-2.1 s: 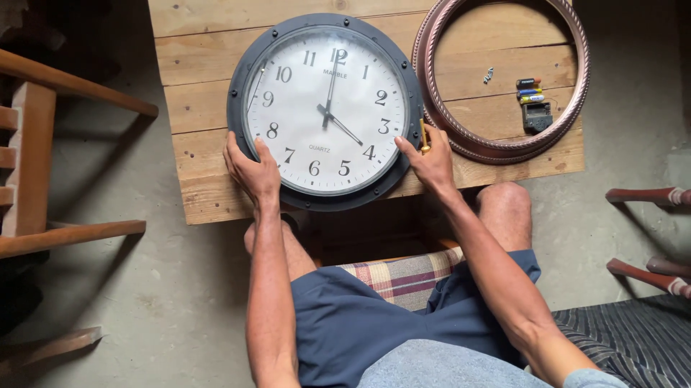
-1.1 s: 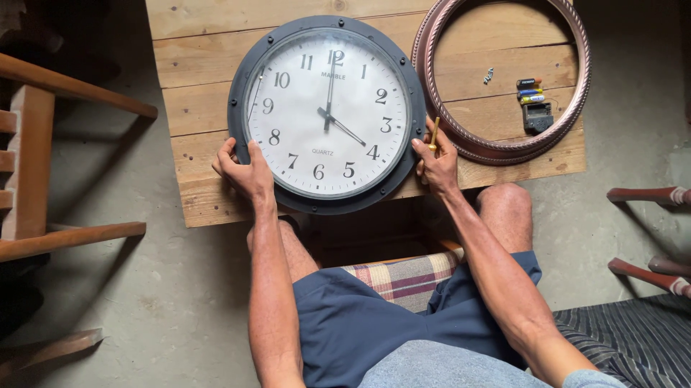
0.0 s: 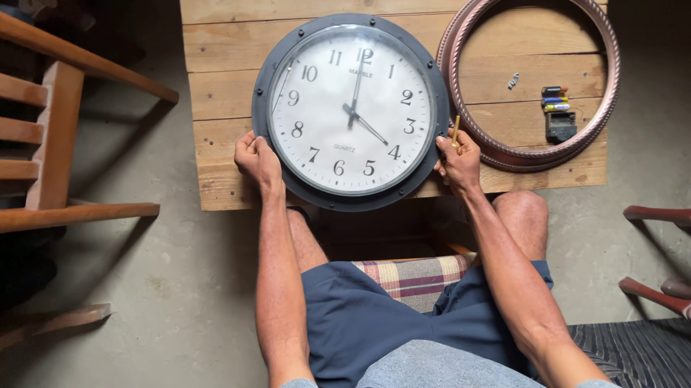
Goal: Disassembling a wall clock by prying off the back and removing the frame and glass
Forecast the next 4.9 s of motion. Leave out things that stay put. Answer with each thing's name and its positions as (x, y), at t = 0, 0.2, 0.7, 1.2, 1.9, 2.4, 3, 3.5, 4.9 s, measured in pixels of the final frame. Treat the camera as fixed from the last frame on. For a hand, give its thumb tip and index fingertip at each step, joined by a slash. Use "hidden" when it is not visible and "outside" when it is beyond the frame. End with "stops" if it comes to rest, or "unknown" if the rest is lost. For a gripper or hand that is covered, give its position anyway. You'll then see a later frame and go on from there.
black round wall clock: (351, 112) (350, 114) (348, 113) (348, 109) (348, 107) (352, 107) (359, 102) (361, 105) (376, 94)
round clear glass cover: (352, 111) (351, 111) (350, 110) (350, 106) (348, 106) (352, 105) (359, 102) (361, 105) (373, 92)
left hand: (259, 138)/(257, 132) (261, 132)/(258, 133) (261, 129)/(254, 132) (266, 122)/(254, 124) (419, 176)/(404, 150) (398, 152)/(397, 148) (285, 96)/(273, 83) (271, 91)/(274, 86) (303, 98)/(279, 90)
right hand: (440, 140)/(442, 134) (439, 138)/(440, 132) (438, 138)/(439, 132) (436, 138)/(440, 133) (431, 139)/(439, 133) (433, 138)/(440, 133) (439, 131)/(452, 123) (448, 129)/(455, 127) (458, 128)/(455, 105)

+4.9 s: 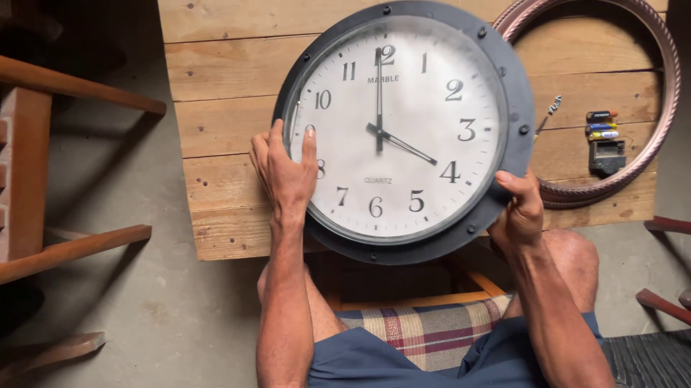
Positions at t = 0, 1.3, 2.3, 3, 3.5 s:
black round wall clock: (399, 131) (326, 187) (309, 163) (312, 155) (320, 158)
small yellow screwdriver: hidden (434, 294) (434, 178) (332, 163) (340, 154)
left hand: (311, 134)/(281, 123) (313, 228)/(319, 162) (259, 171)/(265, 143) (237, 175)/(256, 144) (209, 176)/(235, 146)
right hand: (502, 177)/(496, 145) (376, 331)/(367, 231) (403, 193)/(420, 162) (341, 171)/(336, 161) (346, 157)/(346, 159)

